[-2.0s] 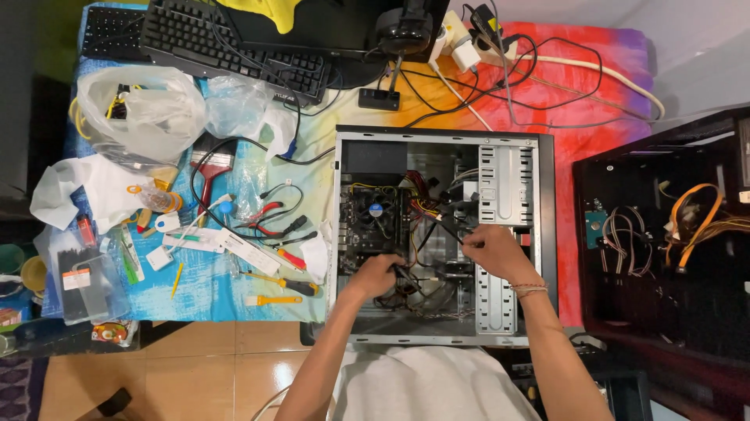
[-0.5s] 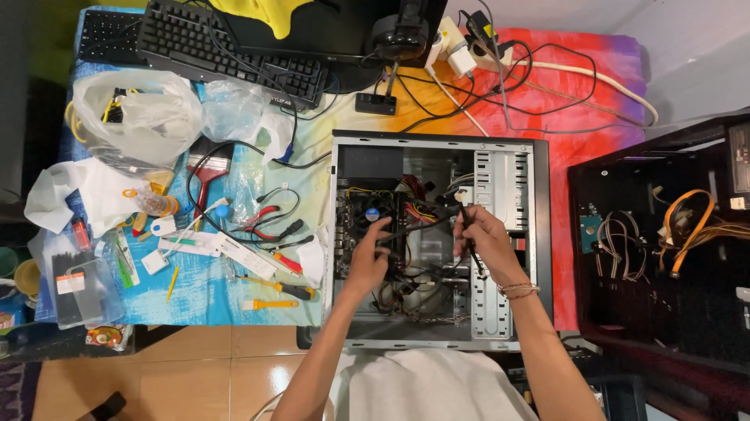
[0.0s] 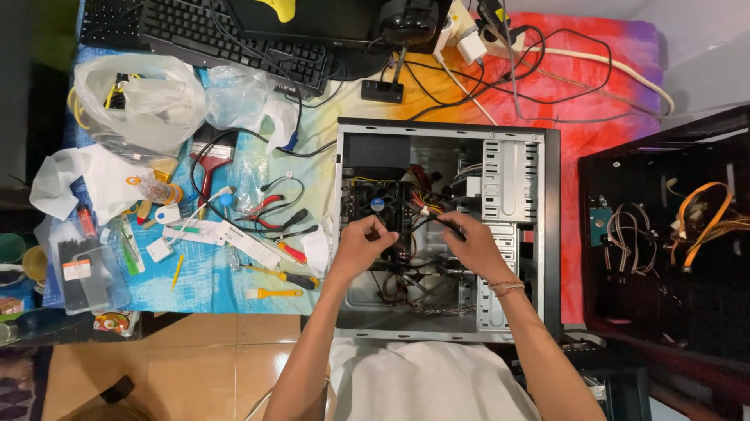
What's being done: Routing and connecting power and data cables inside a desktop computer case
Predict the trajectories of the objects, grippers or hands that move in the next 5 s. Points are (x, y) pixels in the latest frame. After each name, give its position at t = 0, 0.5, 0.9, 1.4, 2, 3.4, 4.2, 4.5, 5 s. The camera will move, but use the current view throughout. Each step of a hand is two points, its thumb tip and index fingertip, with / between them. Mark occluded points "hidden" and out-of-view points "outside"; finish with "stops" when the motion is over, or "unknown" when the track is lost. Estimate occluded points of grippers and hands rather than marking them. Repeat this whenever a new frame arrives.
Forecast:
black SATA data cable: (424, 222) (415, 228) (417, 228) (436, 227) (432, 236) (440, 241) (436, 242) (435, 241) (431, 237)
left hand: (393, 235)/(386, 241) (396, 251)/(402, 252) (399, 213)/(406, 220) (416, 261)/(414, 253) (445, 288)/(423, 262) (461, 285)/(422, 262) (462, 284)/(418, 261) (461, 286)/(418, 261) (459, 285)/(416, 252)
right hand: (450, 231)/(439, 216) (440, 231)/(424, 225) (428, 239)/(422, 227) (442, 232)/(433, 220) (423, 234)/(416, 229) (421, 237)/(426, 234) stops

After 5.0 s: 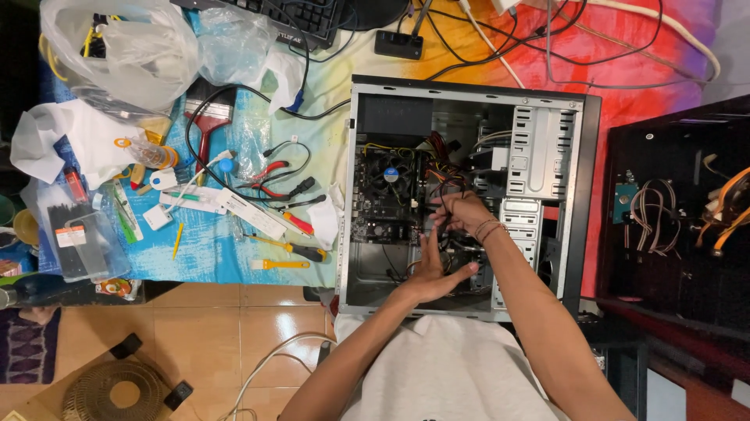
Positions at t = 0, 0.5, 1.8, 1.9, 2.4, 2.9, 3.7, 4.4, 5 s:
black SATA data cable: (445, 210) (446, 218) (420, 192) (421, 189) (430, 200) (439, 196) (436, 196) (416, 188) (416, 193)
left hand: (480, 266)/(432, 228) (480, 258)/(434, 227) (380, 190)/(397, 193) (377, 190)/(392, 186) (396, 200)/(393, 194) (443, 193)/(424, 176) (442, 198)/(449, 191) (414, 213)/(410, 202) (409, 224)/(415, 215)
right hand: (438, 211)/(436, 202) (437, 209)/(436, 212) (443, 210)/(441, 212) (447, 213)/(442, 202) (458, 221)/(453, 215) (445, 227)/(449, 226) (437, 233)/(434, 221) (439, 219)/(446, 213) (426, 221)/(430, 220)

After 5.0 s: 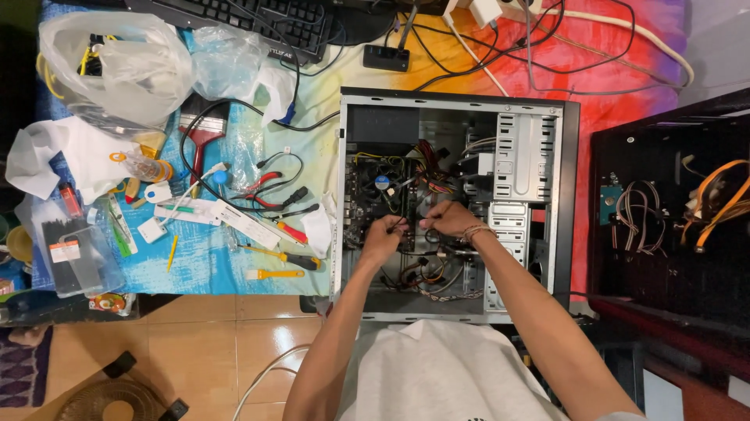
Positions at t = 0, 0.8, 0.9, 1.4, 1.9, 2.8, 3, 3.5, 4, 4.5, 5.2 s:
black SATA data cable: (408, 199) (406, 218) (405, 218) (406, 233) (411, 252) (412, 252) (412, 253) (412, 253) (416, 251) (445, 218) (445, 218)
left hand: (402, 230)/(407, 221) (398, 226)/(396, 226) (398, 226)/(398, 228) (385, 233)/(391, 239) (396, 256)/(384, 246) (396, 276)/(380, 270) (396, 274)/(380, 271) (396, 274)/(381, 271) (397, 260)/(389, 257) (454, 256)/(460, 234) (455, 238)/(452, 237)
right hand: (418, 226)/(422, 225) (421, 223)/(421, 224) (421, 225)/(422, 225) (420, 223)/(421, 224) (419, 221)/(420, 221) (418, 222)/(420, 225) (416, 224)/(419, 225) (415, 225)/(418, 225) (422, 217)/(428, 216) (507, 195)/(494, 194) (516, 196)/(504, 199)

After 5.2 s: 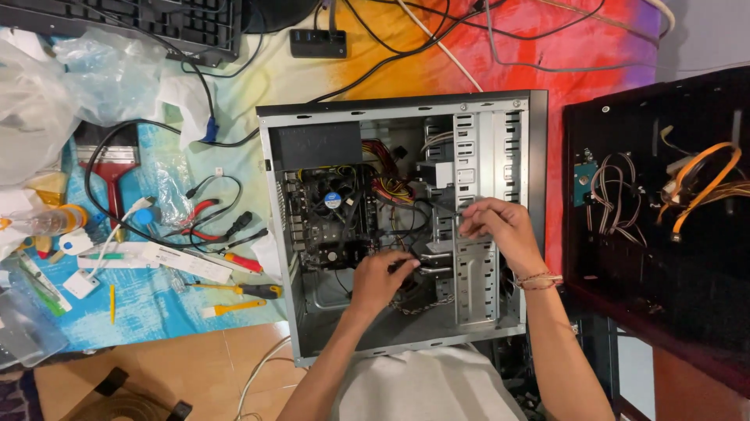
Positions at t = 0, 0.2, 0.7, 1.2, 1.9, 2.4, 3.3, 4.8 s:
black SATA data cable: (412, 222) (412, 222) (412, 222) (364, 245) (349, 251) (356, 218) (382, 210) (380, 188)
left hand: (415, 261)/(413, 256) (414, 257)/(412, 254) (414, 259)/(413, 256) (357, 264)/(349, 253) (331, 290)/(331, 280) (316, 268)/(323, 251) (391, 263)/(411, 262) (356, 194)/(345, 201)
right hand: (476, 213)/(463, 216) (478, 212)/(463, 216) (478, 209)/(463, 215) (453, 216)/(436, 220) (413, 235)/(395, 222) (382, 238)/(376, 230) (407, 236)/(382, 226) (407, 219)/(399, 216)

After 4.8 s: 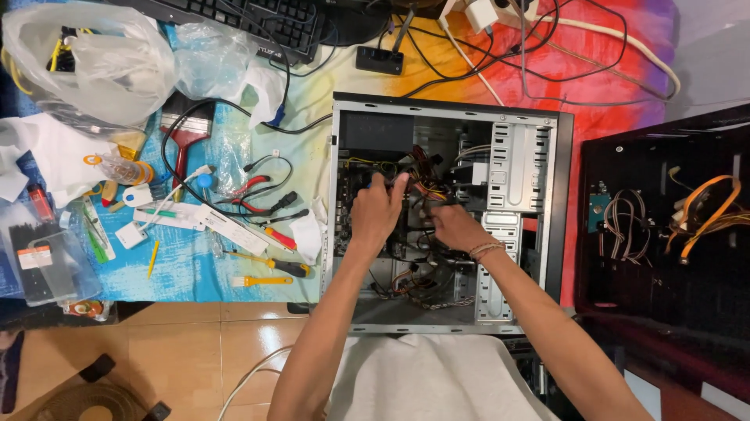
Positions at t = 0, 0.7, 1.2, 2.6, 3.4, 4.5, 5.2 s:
black SATA data cable: (412, 193) (401, 192) (398, 194) (396, 195) (396, 195) (415, 192) (427, 212)
left hand: (402, 180)/(387, 190) (376, 212)/(389, 218) (374, 209)/(388, 216) (376, 209)/(388, 215) (377, 210)/(388, 215) (431, 195)/(421, 185) (406, 227)/(409, 220)
right hand: (436, 221)/(428, 218) (414, 226)/(414, 225) (409, 225)/(412, 224) (410, 224)/(411, 228) (409, 222)/(417, 230) (418, 231)/(418, 223) (426, 209)/(422, 208)

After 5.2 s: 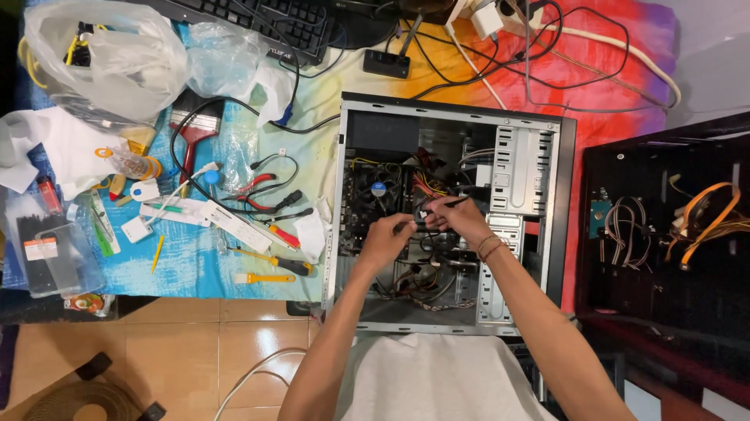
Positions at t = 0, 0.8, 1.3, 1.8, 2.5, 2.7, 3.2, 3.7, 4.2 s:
black SATA data cable: (431, 210) (423, 212) (422, 212) (413, 214) (421, 205) (438, 205) (440, 219) (437, 209) (431, 213)
left hand: (411, 225)/(414, 218) (408, 231)/(407, 237) (408, 230)/(406, 237) (409, 229)/(410, 241) (416, 205)/(414, 201) (443, 221)/(444, 219) (446, 241)/(435, 195) (442, 219)/(416, 179) (440, 221)/(434, 202)
right hand: (430, 207)/(426, 207) (422, 216)/(416, 211) (418, 222)/(416, 218) (410, 215)/(417, 219) (427, 220)/(419, 208) (452, 195)/(442, 191) (454, 231)/(455, 230) (450, 225)/(451, 225) (441, 226)/(437, 205)

